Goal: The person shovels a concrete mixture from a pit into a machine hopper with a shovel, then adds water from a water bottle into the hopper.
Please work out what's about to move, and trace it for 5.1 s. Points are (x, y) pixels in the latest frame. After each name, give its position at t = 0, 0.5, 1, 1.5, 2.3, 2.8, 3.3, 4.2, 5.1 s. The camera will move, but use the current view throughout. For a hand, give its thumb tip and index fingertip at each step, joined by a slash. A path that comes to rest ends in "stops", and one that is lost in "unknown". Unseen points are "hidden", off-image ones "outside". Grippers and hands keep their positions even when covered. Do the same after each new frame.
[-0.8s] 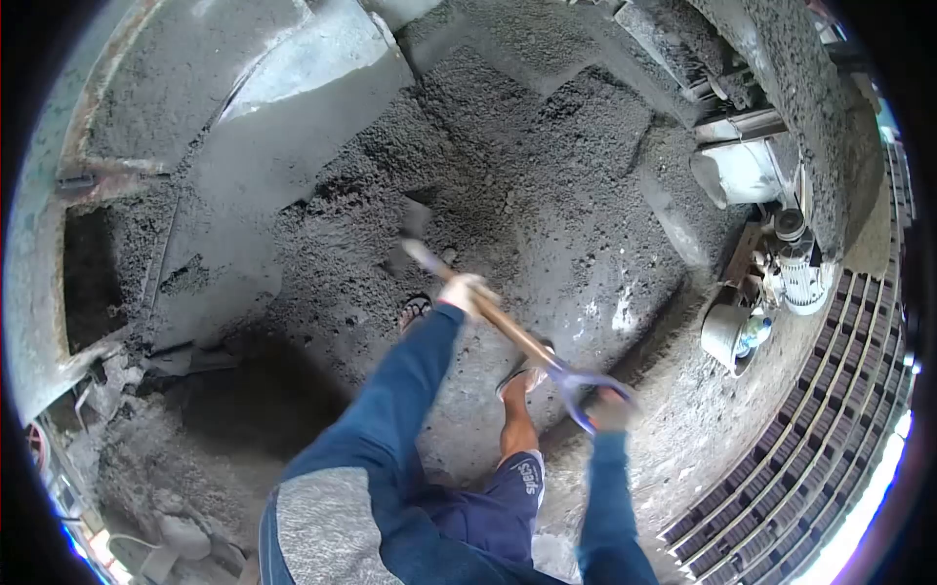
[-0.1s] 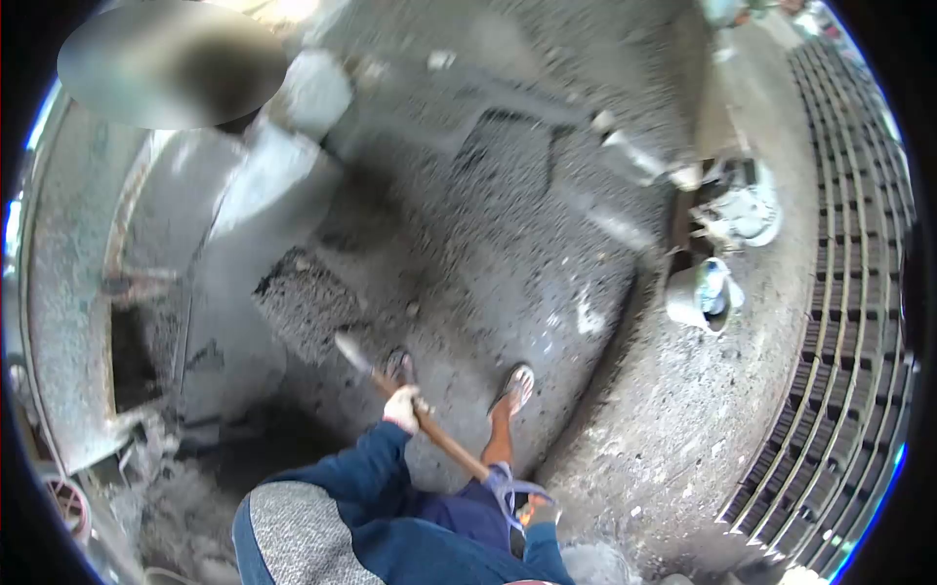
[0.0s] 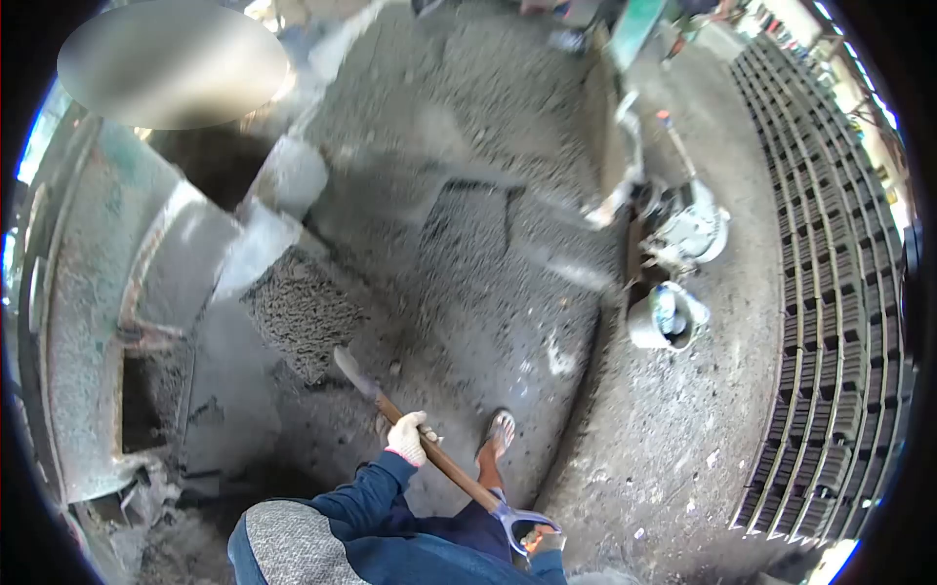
shovel with wooden shaft and purple handle: (400, 420) (640, 256) (492, 372) (441, 407) (440, 483) (501, 453) (414, 452) (711, 265) (336, 496)
left hand: (422, 413)/(423, 415) (638, 201)/(629, 222) (519, 351)/(524, 367) (462, 377)/(468, 387) (446, 461)/(454, 463) (512, 444)/(518, 447) (427, 446)/(430, 446) (715, 269)/(707, 282) (320, 478)/(328, 482)
right hand: (538, 526)/(535, 528) (642, 507)/(651, 508) (687, 452)/(689, 442) (530, 460)/(533, 452) (593, 433)/(593, 428) (614, 490)/(614, 485) (510, 491)/(512, 493) (706, 485)/(709, 488) (555, 486)/(556, 473)

